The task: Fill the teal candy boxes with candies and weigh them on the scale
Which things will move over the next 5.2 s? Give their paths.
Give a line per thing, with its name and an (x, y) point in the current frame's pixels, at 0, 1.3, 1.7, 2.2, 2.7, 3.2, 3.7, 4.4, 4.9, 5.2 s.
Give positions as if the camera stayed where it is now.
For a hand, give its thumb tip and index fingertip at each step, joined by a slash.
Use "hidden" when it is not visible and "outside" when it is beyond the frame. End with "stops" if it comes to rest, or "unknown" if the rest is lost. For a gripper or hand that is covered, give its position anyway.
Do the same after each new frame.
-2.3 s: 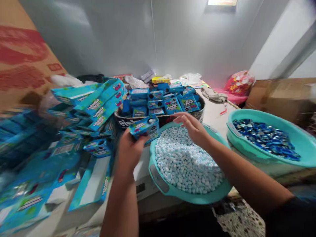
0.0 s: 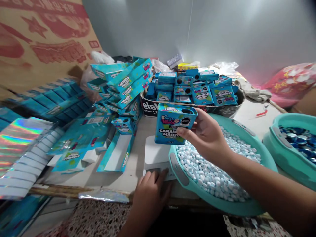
teal candy box: (175, 124) (135, 130) (139, 134) (146, 136) (151, 138) (156, 140) stops
left hand: (167, 183)/(166, 171) (127, 129)/(120, 117) (143, 139)/(137, 132) (150, 142)/(147, 137) (154, 144)/(147, 132) (136, 141)/(133, 122) (131, 133)/(130, 123) (138, 132)/(139, 127) (138, 133)/(137, 127) (132, 132)/(130, 129)
right hand: (176, 128)/(179, 116) (179, 136)/(173, 130) (183, 158)/(179, 151) (189, 143)/(188, 145) (185, 138)/(182, 139) (187, 134)/(184, 138) (185, 138)/(182, 137) (193, 147)/(195, 151) (199, 148)/(200, 152) (201, 149)/(201, 152)

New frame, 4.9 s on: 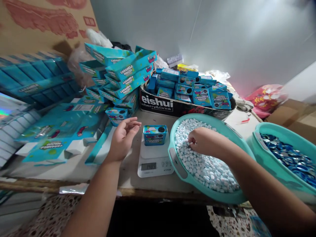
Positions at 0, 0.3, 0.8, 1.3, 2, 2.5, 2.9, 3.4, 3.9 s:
left hand: (139, 126)/(137, 119) (133, 124)/(130, 120) (139, 129)/(136, 121) (139, 128)/(138, 123) (138, 128)/(138, 123) (139, 128)/(138, 122) (139, 127)/(139, 123) (134, 128)/(137, 124) (134, 131)/(139, 126)
right hand: (196, 145)/(197, 149) (198, 146)/(198, 149) (199, 146)/(198, 149) (172, 126)/(170, 130) (163, 127)/(158, 126) (196, 150)/(193, 149) (199, 150)/(197, 154) (198, 135)/(194, 140) (168, 126)/(163, 128)

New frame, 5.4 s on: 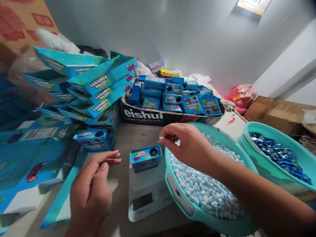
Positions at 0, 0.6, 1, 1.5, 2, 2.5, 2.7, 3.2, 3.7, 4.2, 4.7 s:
teal candy box: (146, 158) (146, 158) (146, 158) (146, 158) (150, 155) (83, 141) (92, 141) (92, 143) (92, 144) stops
teal candy box: (174, 88) (174, 88) (174, 88) (174, 88) (174, 88) (174, 88) (174, 88) (174, 88) (174, 87) (195, 121) (190, 128)
left hand: (106, 162)/(116, 153) (116, 159)/(115, 148) (118, 159)/(111, 147) (124, 162)/(124, 155) (169, 157)/(159, 145) (103, 137)/(94, 130) (111, 141)/(104, 136) (104, 132)/(76, 112) (144, 126)/(126, 111) (197, 130)/(191, 109) (202, 133)/(191, 125)
right hand: (163, 140)/(163, 142) (152, 150)/(150, 155) (181, 135)/(176, 137) (192, 163)/(186, 164) (194, 161)/(190, 163) (196, 160)/(193, 162) (194, 162)/(195, 165) (187, 113)/(188, 87) (178, 99)/(175, 100) (220, 105)/(213, 112) (198, 192)/(193, 147)

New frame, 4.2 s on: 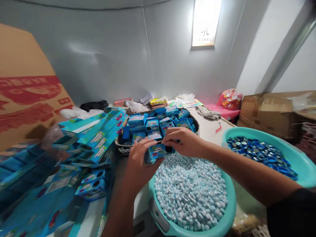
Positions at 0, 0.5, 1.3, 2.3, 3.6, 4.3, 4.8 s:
teal candy box: (159, 151) (166, 153) (168, 155) (164, 153) (176, 162) stops
handful of white and blue candies: hidden hidden (176, 170) (178, 166) (179, 142) (180, 142) (183, 142)
left hand: (161, 158)/(154, 143) (172, 156)/(167, 150) (173, 160)/(168, 153) (168, 157)/(163, 150) (174, 169)/(176, 159) stops
right hand: (167, 139)/(163, 145) (178, 211)/(174, 168) (176, 190)/(172, 168) (176, 182)/(175, 173) (168, 144)/(175, 140) (171, 142)/(179, 139) (173, 138)/(181, 137)

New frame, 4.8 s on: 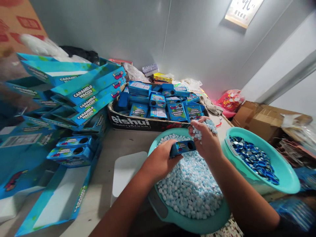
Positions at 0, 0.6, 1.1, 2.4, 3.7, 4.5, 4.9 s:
handful of white and blue candies: (203, 129) (202, 130) (202, 131) (200, 133) (193, 137) hidden hidden
right hand: (193, 122)/(200, 122) (191, 123)/(199, 125) (191, 124)/(199, 126) (194, 125)/(199, 127) (193, 128)/(195, 131) (204, 120)/(182, 129) (178, 138)/(178, 133)

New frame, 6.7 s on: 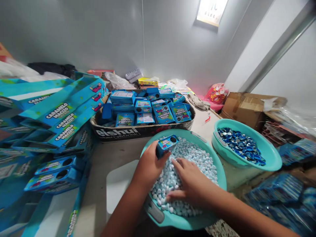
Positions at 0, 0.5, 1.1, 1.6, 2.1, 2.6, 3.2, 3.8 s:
handful of white and blue candies: hidden (180, 168) (183, 141) (182, 139) (181, 140) hidden hidden hidden
right hand: (167, 199)/(171, 162) (178, 173)/(173, 166) (182, 152)/(177, 142) (184, 147)/(175, 141) (182, 149)/(171, 140) (173, 149)/(172, 141) (176, 155)/(173, 146) (179, 154)/(177, 153)

